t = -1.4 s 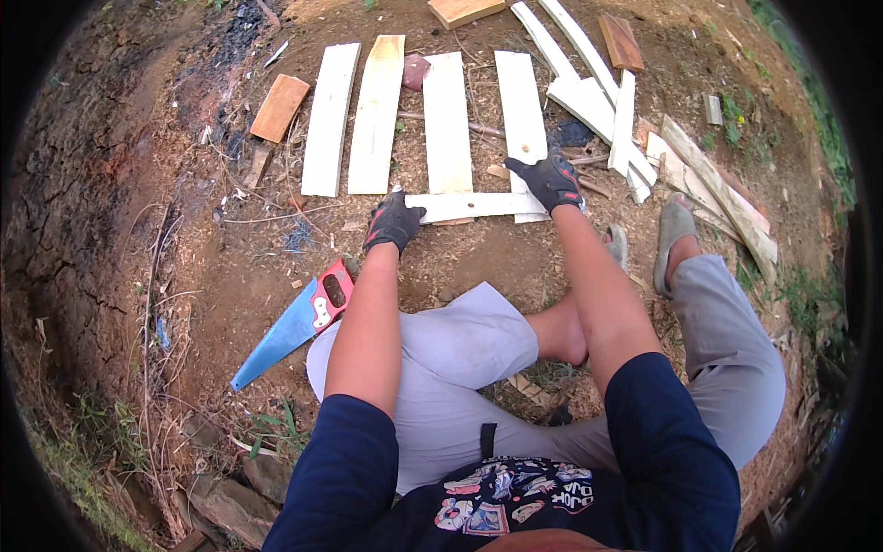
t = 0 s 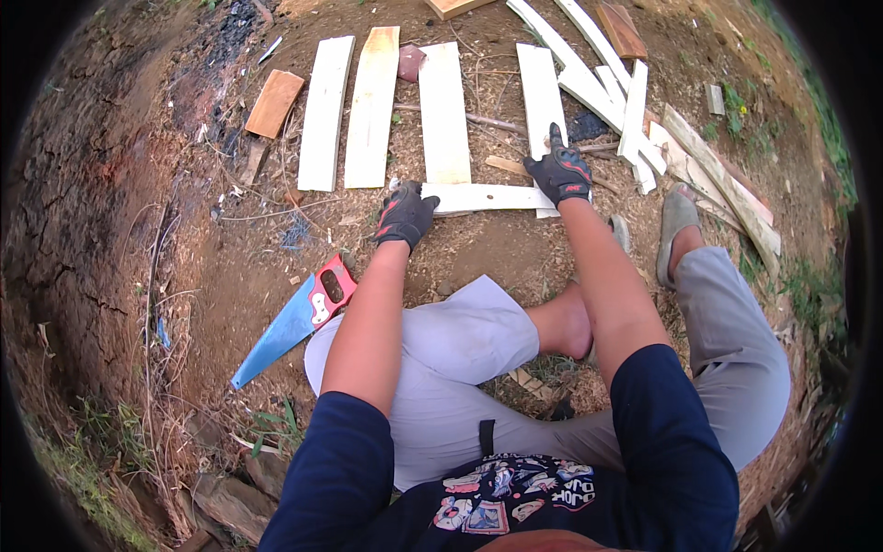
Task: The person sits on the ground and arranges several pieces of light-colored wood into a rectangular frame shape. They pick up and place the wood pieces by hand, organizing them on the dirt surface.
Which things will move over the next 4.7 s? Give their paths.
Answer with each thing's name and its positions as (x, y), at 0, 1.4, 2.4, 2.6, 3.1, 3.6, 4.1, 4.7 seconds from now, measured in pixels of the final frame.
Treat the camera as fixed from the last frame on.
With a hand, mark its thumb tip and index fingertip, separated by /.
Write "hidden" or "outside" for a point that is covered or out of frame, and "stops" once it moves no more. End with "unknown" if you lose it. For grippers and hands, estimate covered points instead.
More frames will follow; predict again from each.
narrow pale wood slat with a dark knot: (491, 197) (500, 194) (502, 197) (501, 197) (499, 198) (500, 196) (503, 195) (507, 190)
wide white wood plank: (544, 124) (547, 122) (547, 122) (547, 122) (547, 122) (545, 124) (551, 124) (573, 109)
left hand: (434, 202)/(418, 192) (435, 213)/(421, 186) (440, 164)/(424, 152) (436, 164)/(419, 155) (437, 206)/(403, 169) (449, 214)/(448, 181) stops
right hand: (530, 161)/(558, 127) (570, 203)/(583, 189) (518, 199)/(502, 181) (513, 198)/(499, 183) (510, 182)/(530, 150) (527, 149)/(566, 115) (535, 148)/(578, 116) (556, 130)/(603, 105)

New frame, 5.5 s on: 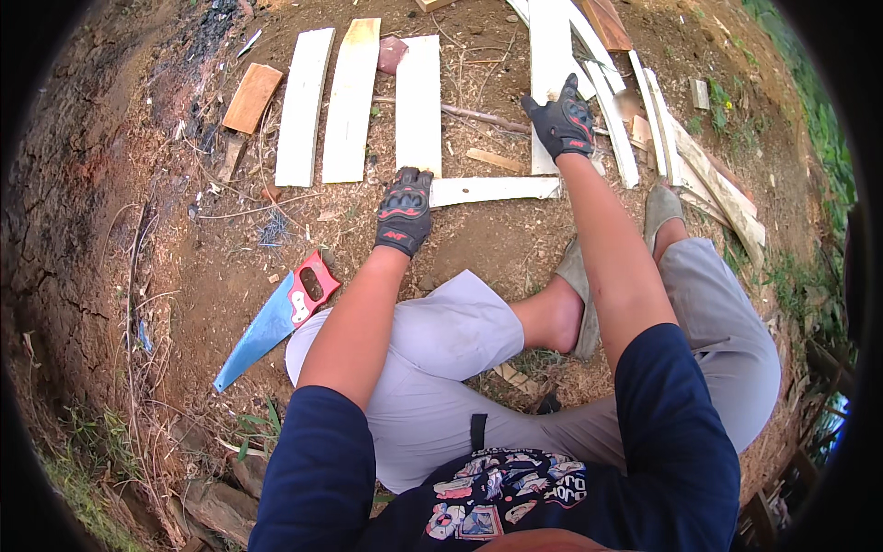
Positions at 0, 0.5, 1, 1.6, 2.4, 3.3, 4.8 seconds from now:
wide white wood plank: (552, 80) (552, 77) (533, 102) (535, 128) stops
left hand: (419, 202)/(426, 179) (418, 199)/(428, 179) (420, 199)/(426, 179) (416, 200)/(426, 180) (422, 200)/(425, 178) (405, 207)/(393, 187) (415, 206)/(399, 185)
right hand: (525, 102)/(579, 81) (535, 104)/(584, 83) (513, 131)/(564, 106) (527, 158)/(557, 133) (566, 211)/(571, 180) (544, 212)/(549, 191) (552, 199)/(553, 193)

